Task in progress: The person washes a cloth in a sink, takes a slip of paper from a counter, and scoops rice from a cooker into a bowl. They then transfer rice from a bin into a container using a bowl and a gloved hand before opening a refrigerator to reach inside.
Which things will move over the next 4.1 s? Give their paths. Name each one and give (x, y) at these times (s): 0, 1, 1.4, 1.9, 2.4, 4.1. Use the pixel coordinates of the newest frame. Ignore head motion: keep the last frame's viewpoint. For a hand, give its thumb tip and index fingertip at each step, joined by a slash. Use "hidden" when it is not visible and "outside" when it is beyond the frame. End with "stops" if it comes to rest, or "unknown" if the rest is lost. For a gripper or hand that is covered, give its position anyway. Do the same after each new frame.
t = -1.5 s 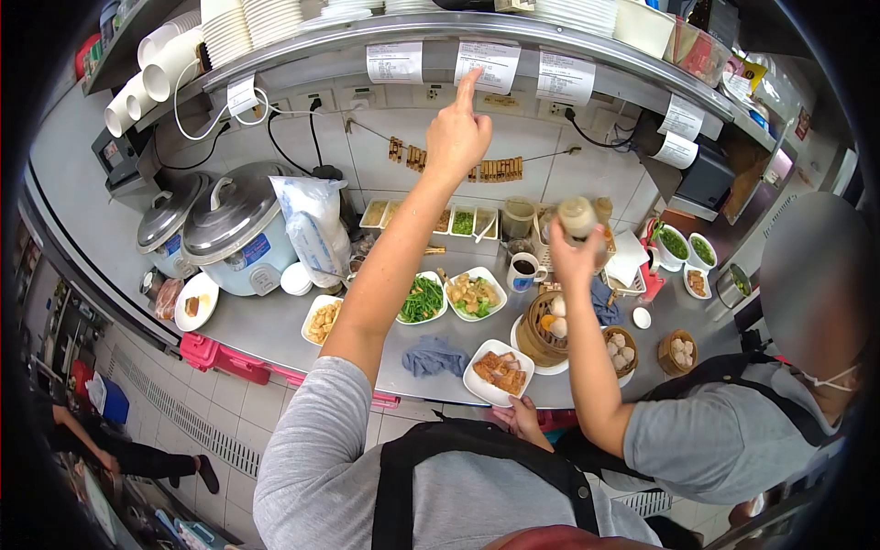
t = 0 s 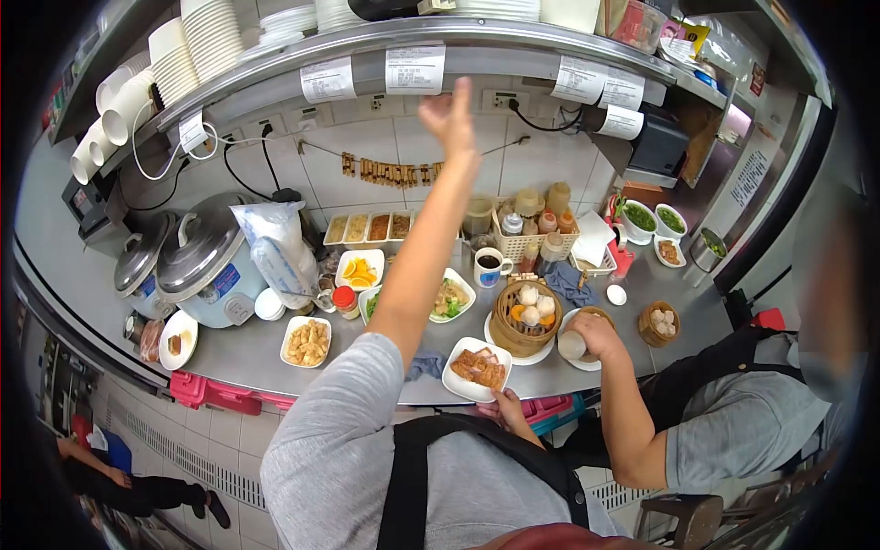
printed order ticket: (327, 80) (327, 80) (333, 87) (424, 73) stops
left hand: (466, 81)/(437, 92) (445, 73)/(436, 83) (334, 103)/(331, 104) (418, 85)/(412, 92) (255, 130)/(245, 140) (291, 351)/(284, 337)
right hand: (494, 390)/(492, 391) (495, 390)/(493, 391) (494, 389)/(492, 389) (486, 387)/(484, 389) (506, 433)/(504, 433) outside

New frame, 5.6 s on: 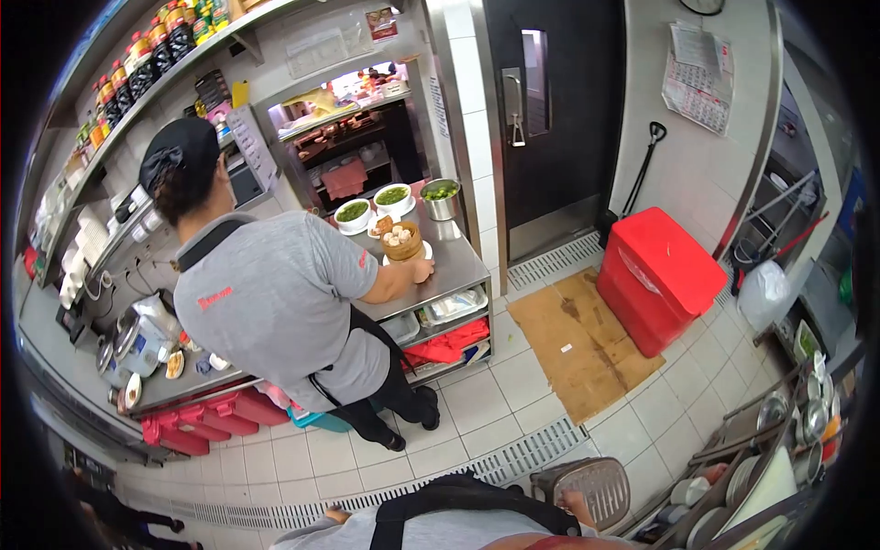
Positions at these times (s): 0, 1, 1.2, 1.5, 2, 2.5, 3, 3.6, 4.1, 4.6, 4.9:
small white paper slip: hidden (240, 494) (223, 448) (179, 382) (156, 351) (157, 346) (208, 113) hidden hidden hidden hidden
left hand: (346, 512)/(345, 507) (273, 508)/(273, 507) (259, 533)/(259, 533) outside (203, 482)/(203, 483) (171, 359)/(173, 350) (167, 155)/(164, 145) (204, 117)/(206, 114) (155, 162)/(158, 160) (92, 290)/(98, 282) (101, 279)/(101, 281)
right hand: (560, 492)/(560, 496) (274, 483)/(279, 486) (236, 439)/(242, 443) (173, 389)/(174, 385) (148, 355)/(146, 346) (173, 356)/(178, 344) (246, 373)/(261, 366) (260, 385)/(275, 387) (257, 376)/(270, 376) (241, 368)/(252, 369) (236, 370)/(247, 371)

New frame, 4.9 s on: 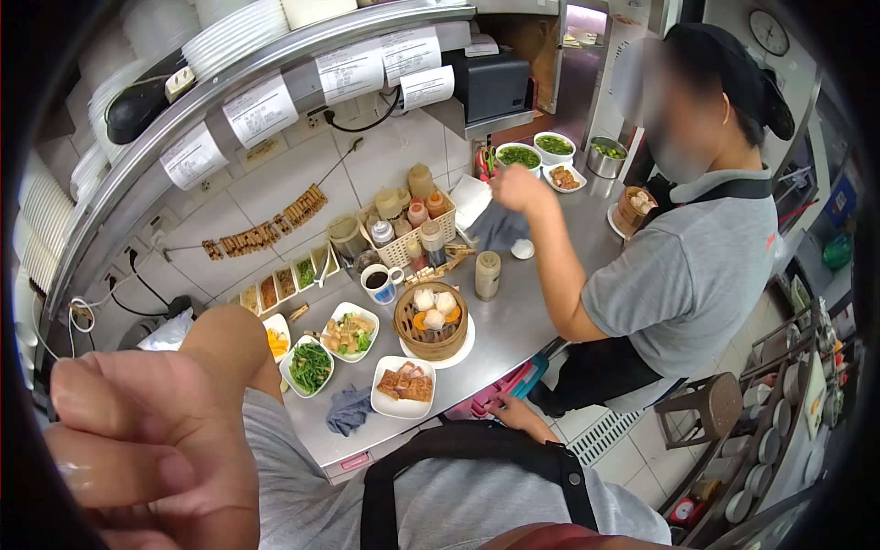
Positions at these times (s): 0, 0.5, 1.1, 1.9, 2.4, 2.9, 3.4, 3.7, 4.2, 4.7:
small white rice bowl: (216, 411) (216, 411) (216, 411) (216, 411) (216, 411) (216, 411) (216, 411) (214, 409) (193, 462) (169, 528)
folded printed order slips: (480, 45) (480, 45) (449, 133) (403, 283) (298, 353) (141, 223) (124, 226) (124, 226) (124, 226) hidden
left hand: (138, 452)/(152, 468) (578, 146)/(577, 138) (465, 27)/(445, 28) (365, 280)/(392, 261) (301, 358)/(291, 340) (189, 490)/(180, 481) (215, 440)/(210, 431) (219, 425)/(219, 423) (190, 485)/(187, 476) (158, 533)/(164, 520)
right hand: (486, 408)/(491, 401) (501, 408)/(507, 402) (571, 439)/(572, 439) (433, 309)/(428, 295) (311, 352)/(307, 338) (132, 229)/(147, 228) (120, 255)/(136, 234) (199, 402)/(200, 393) (196, 456)/(199, 445) (106, 418)/(112, 410)

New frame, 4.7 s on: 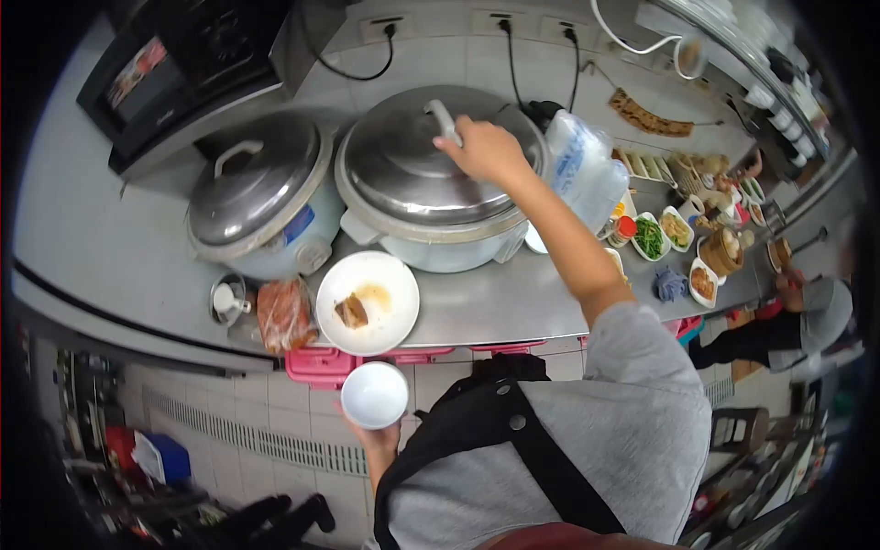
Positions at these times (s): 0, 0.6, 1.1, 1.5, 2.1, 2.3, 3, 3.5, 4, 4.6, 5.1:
small white rice bowl: (374, 395) (277, 338) (253, 403) (233, 426) (234, 412) (232, 391) (321, 330) (389, 176) (412, 142) (384, 139) (401, 145)
large steel rice cooker lid: (437, 158) (389, 159) (276, 164) stops
white rice paddle: (230, 300) (230, 300) (230, 300) (230, 300) (219, 287) (239, 250) (396, 181) (460, 160) (464, 104) (439, 207) (450, 102)
left hand: (336, 405)/(365, 379) (253, 335)/(281, 307) (227, 424)/(239, 400) (219, 447)/(228, 423) (215, 428)/(227, 405) (211, 411)/(228, 385) (291, 340)/(303, 320) (358, 154)/(386, 159) (384, 124)/(409, 125) (354, 124)/(380, 123) (370, 127)/(397, 127)
right hand: (440, 151)/(460, 147) (401, 122)/(416, 123) (260, 127)/(271, 121) (206, 282)/(207, 273) (240, 291)/(239, 282) (269, 261)/(263, 247) (413, 183)/(428, 185) (472, 161)/(501, 171) (494, 119)/(495, 113) (456, 206)/(478, 208) (469, 117)/(485, 126)

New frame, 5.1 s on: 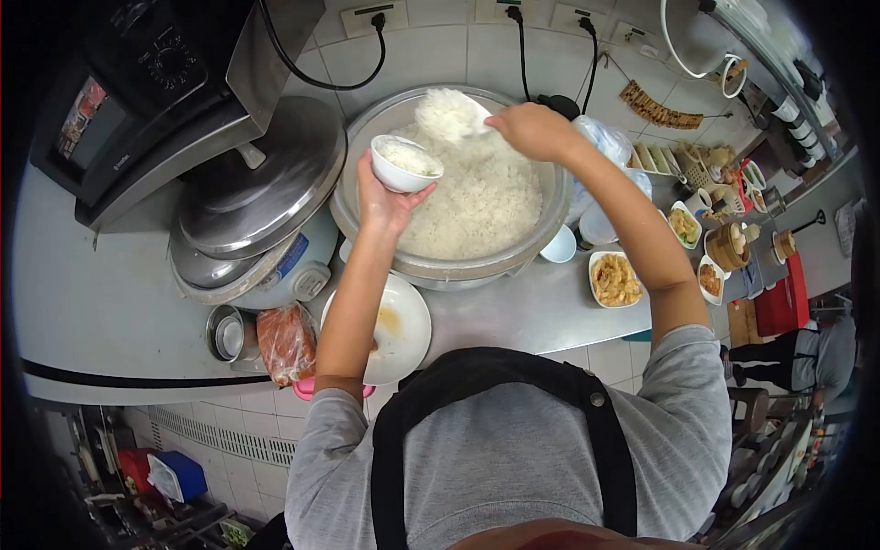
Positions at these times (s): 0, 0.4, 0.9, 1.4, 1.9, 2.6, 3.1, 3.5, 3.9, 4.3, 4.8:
small white rice bowl: (406, 164) (394, 155) (377, 158) (422, 156) (431, 152) (435, 174) (427, 168) (413, 157) (411, 155) (412, 157) (460, 185)
white rice paddle: (465, 114) (442, 114) (450, 242) (461, 110) (467, 125) (454, 145) (445, 117) (460, 144) (479, 110) (447, 134) (492, 152)
left hand: (369, 148)/(401, 143) (358, 150)/(389, 137) (339, 154)/(370, 138) (382, 146)/(418, 135) (388, 146)/(426, 130) (393, 148)/(438, 148) (377, 151)/(422, 143) (368, 161)/(396, 136) (367, 156)/(396, 134) (363, 151)/(401, 132) (413, 154)/(465, 154)
right hand: (489, 133)/(506, 141) (487, 140)/(485, 132) (471, 233)/(491, 231) (501, 140)/(511, 144) (486, 170)/(487, 176) (501, 160)/(489, 139) (498, 149)/(482, 123) (476, 187)/(465, 187) (494, 165)/(489, 147) (481, 178)/(471, 149) (555, 189)/(525, 171)

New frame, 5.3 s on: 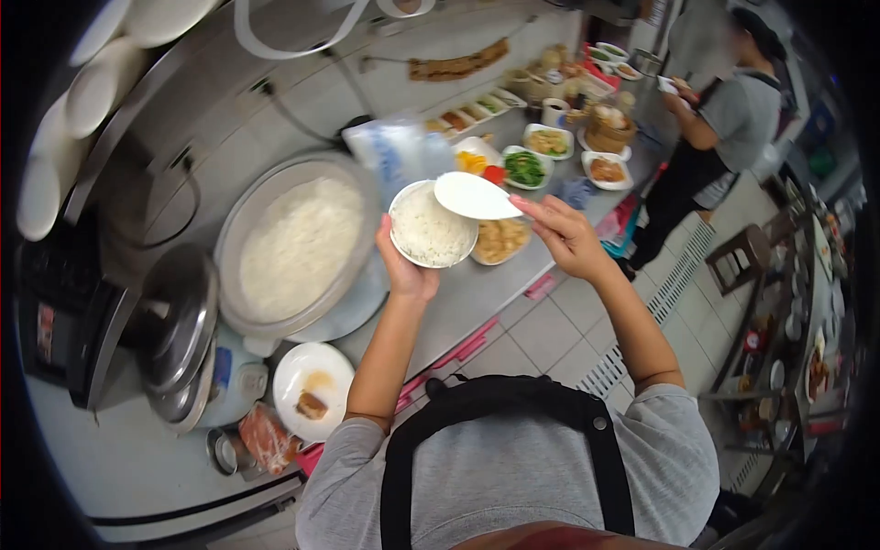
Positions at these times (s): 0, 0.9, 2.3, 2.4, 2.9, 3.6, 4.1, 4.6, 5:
small white rice bowl: (433, 224) (673, 189) (657, 187) (657, 189) (669, 162) (655, 136) stops
white rice paddle: (477, 197) (691, 188) (656, 190) (658, 191) (682, 210) (707, 317) hidden hidden hidden
left hand: (381, 218)/(421, 194) (646, 169)/(663, 176) (658, 208)/(641, 180) (657, 210)/(641, 183) (666, 178)/(656, 154) (654, 148)/(643, 127) (667, 159)/(676, 142) (652, 138)/(642, 119) (646, 142)/(640, 130)
right hand: (538, 232)/(513, 204) (695, 214)/(686, 211) (657, 202)/(646, 202) (659, 202)/(648, 202) (680, 221)/(670, 218) (697, 319)/(690, 323) (739, 241)/(741, 240) (739, 221)/(739, 216) (714, 214)/(711, 211)

